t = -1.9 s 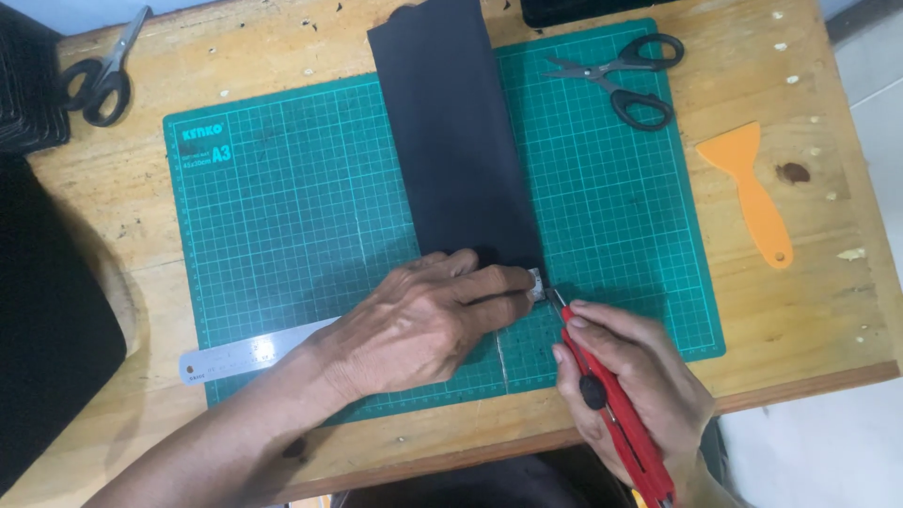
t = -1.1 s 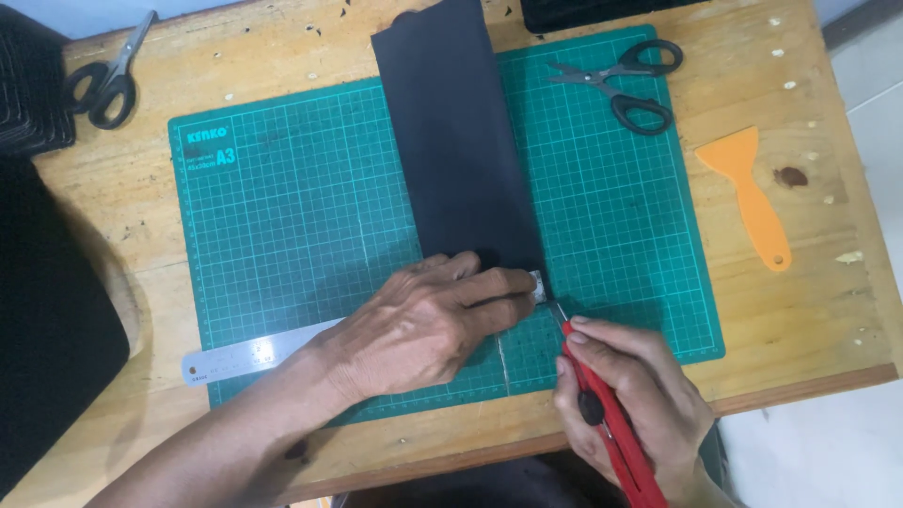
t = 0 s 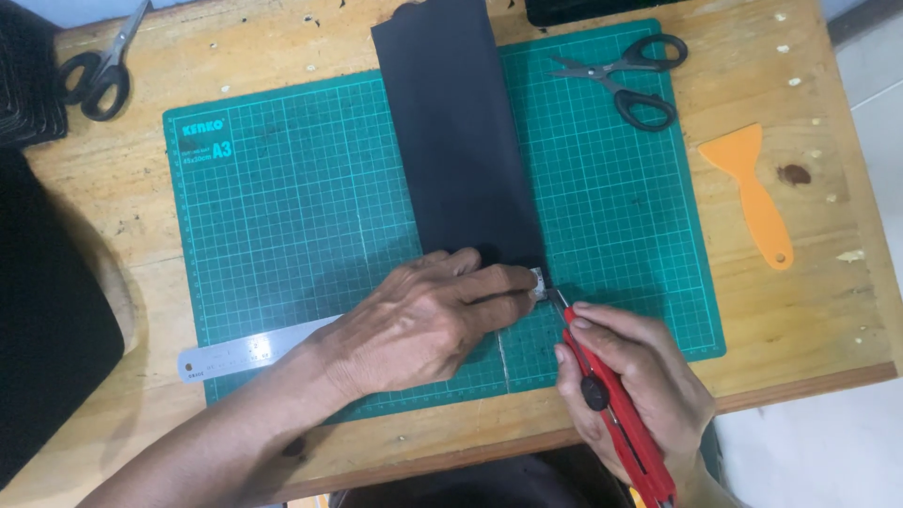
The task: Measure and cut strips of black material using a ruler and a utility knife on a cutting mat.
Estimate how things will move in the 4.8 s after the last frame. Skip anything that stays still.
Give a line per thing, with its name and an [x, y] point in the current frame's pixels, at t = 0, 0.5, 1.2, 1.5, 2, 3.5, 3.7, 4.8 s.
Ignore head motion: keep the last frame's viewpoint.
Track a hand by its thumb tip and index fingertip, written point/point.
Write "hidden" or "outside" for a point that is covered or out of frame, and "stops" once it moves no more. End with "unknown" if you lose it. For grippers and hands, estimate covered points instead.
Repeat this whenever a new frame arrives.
red utility knife: [615, 408] [612, 417] [618, 400] [617, 400] [618, 399] [678, 376] [671, 295] [667, 230]
right hand: [557, 344]/[573, 323] [562, 347]/[573, 335] [556, 341]/[573, 319] [556, 343]/[573, 319] [557, 342]/[572, 320] [630, 307]/[640, 285] [655, 250]/[644, 230] [559, 273]/[571, 287]

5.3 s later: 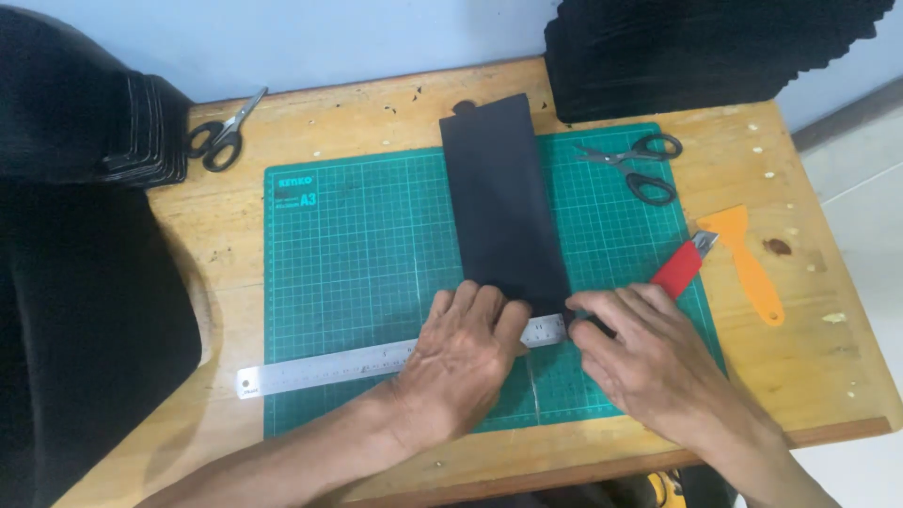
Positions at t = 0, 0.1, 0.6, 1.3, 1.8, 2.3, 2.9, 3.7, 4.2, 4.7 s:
red utility knife: [669, 282] [669, 282] [669, 282] [651, 278] [679, 257] stops
steel ruler: [404, 356] [398, 360] [354, 306] [350, 270] [355, 267] [359, 263] [364, 257] [364, 259] [368, 260] [371, 259]
black fabric strip: [504, 214] [503, 216] [524, 307] [541, 357] stops
left hand: [519, 336]/[515, 323] [518, 339]/[513, 324] [464, 258]/[470, 244] [458, 234]/[463, 216] [468, 236]/[472, 213] [416, 275]/[429, 243] [421, 263]/[433, 231] [418, 268]/[430, 238] [426, 267]/[439, 236] [430, 266]/[443, 232]
right hand: [590, 341]/[583, 337] [586, 347]/[582, 341] [608, 438]/[626, 452] [617, 322]/[587, 294] [524, 249]/[523, 222] [515, 242]/[522, 217] [520, 236]/[521, 216] [519, 232]/[518, 218] [518, 242]/[521, 221] [519, 241]/[517, 216]

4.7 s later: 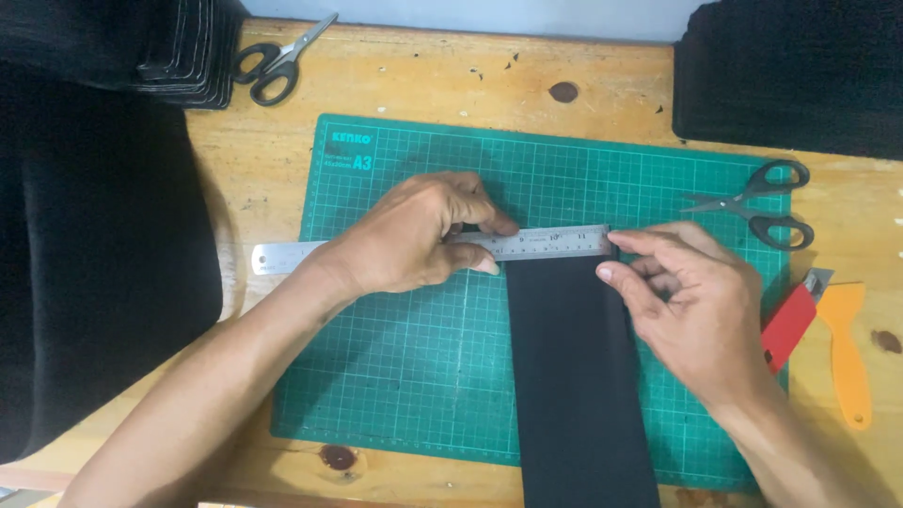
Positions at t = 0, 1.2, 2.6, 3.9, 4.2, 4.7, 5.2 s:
right hand: [604, 266]/[610, 236] [606, 267]/[616, 230] [606, 267]/[609, 229] [605, 270]/[601, 241] [604, 272]/[600, 241] [605, 270]/[599, 245] [606, 270]/[595, 247]

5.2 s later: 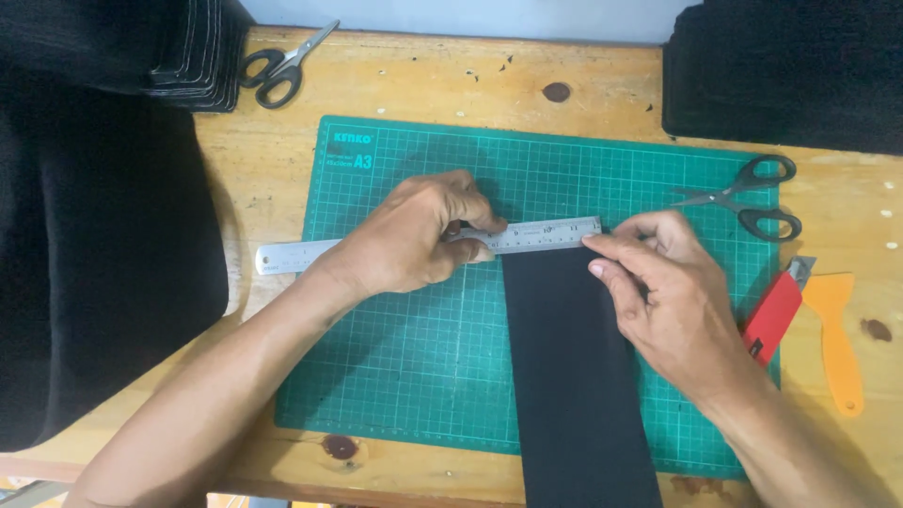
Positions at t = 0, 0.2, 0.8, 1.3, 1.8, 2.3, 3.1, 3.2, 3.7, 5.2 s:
red utility knife: [775, 315] [775, 315] [775, 315] [775, 315] [775, 315] [775, 315] [744, 332] [770, 299] [743, 133] [681, 121]
left hand: [487, 257]/[503, 233] [488, 256]/[505, 234] [487, 256]/[504, 234] [488, 256]/[505, 237] [493, 256]/[515, 235] [543, 244]/[579, 246] [578, 266]/[567, 252] [580, 271]/[565, 254] [577, 269]/[593, 249] [572, 267]/[600, 244]
right hand: [597, 261]/[586, 239] [596, 263]/[587, 237] [597, 262]/[588, 239] [599, 262]/[587, 240] [599, 262]/[586, 243] [599, 263]/[587, 239] [782, 334]/[774, 318] [791, 317]/[787, 289] [656, 177]/[655, 149] [634, 187]/[657, 79]

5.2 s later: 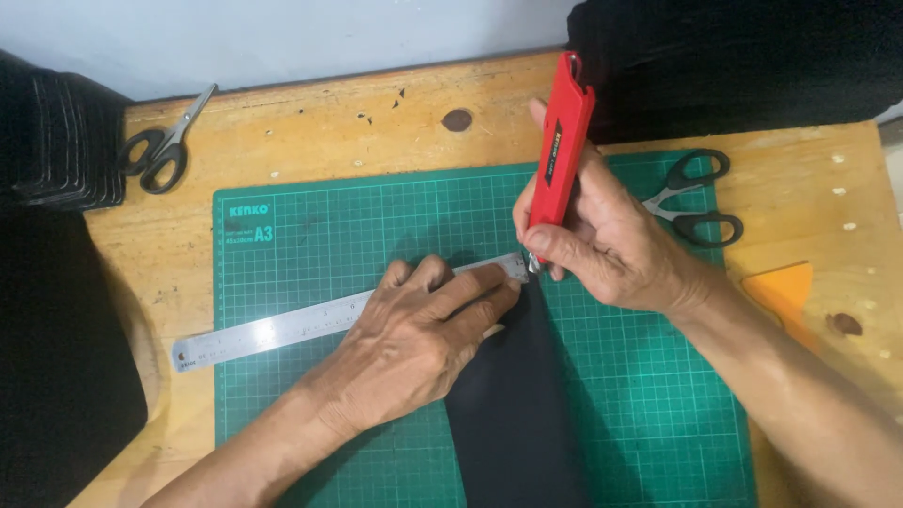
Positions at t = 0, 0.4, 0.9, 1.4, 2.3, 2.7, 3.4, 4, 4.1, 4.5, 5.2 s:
red utility knife: [559, 159] [556, 164] [556, 163] [556, 164] [546, 162] [535, 165] [551, 152] [546, 159] [545, 160] [540, 162] [538, 164]
right hand: [528, 235]/[535, 107] [525, 237]/[530, 111] [523, 241]/[528, 110] [523, 243]/[533, 108] [519, 247]/[519, 120] [515, 247]/[511, 132] [519, 232]/[525, 117] [524, 238]/[522, 122] [524, 238]/[520, 124] [519, 242]/[515, 127] [520, 247]/[509, 133]

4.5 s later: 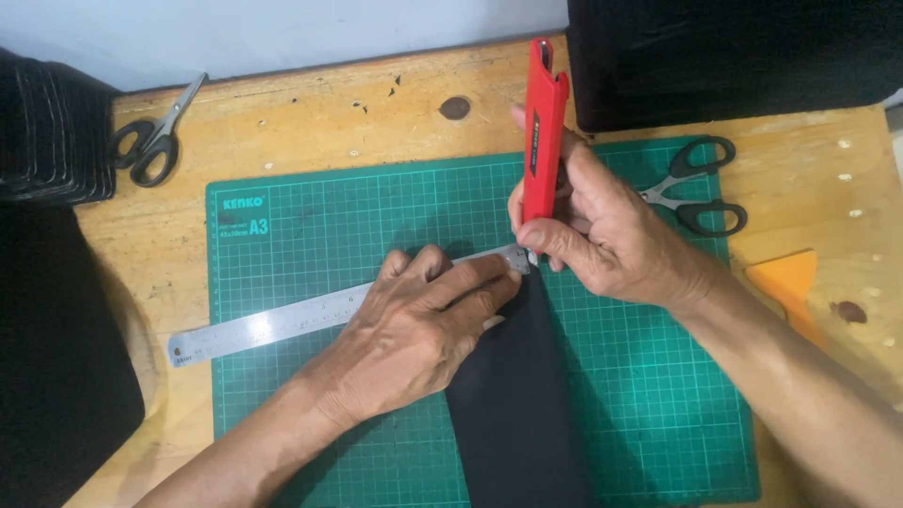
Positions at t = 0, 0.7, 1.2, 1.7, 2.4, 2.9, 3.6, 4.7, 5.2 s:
red utility knife: [542, 147] [539, 149] [539, 151] [568, 130] [542, 152] [535, 154] [583, 193] stops
left hand: [491, 312]/[516, 283] [493, 314]/[517, 283] [491, 315]/[518, 283] [489, 316]/[516, 284] [491, 316]/[515, 286] [491, 316]/[516, 285] [490, 320]/[514, 287] [494, 325]/[509, 296] [490, 335]/[493, 327]
right hand: [520, 231]/[515, 112] [521, 236]/[509, 119] [519, 239]/[516, 120] [530, 224]/[542, 96] [521, 239]/[516, 117] [516, 240]/[514, 118] [578, 241]/[589, 152] [545, 262]/[537, 240] [525, 268]/[539, 279]

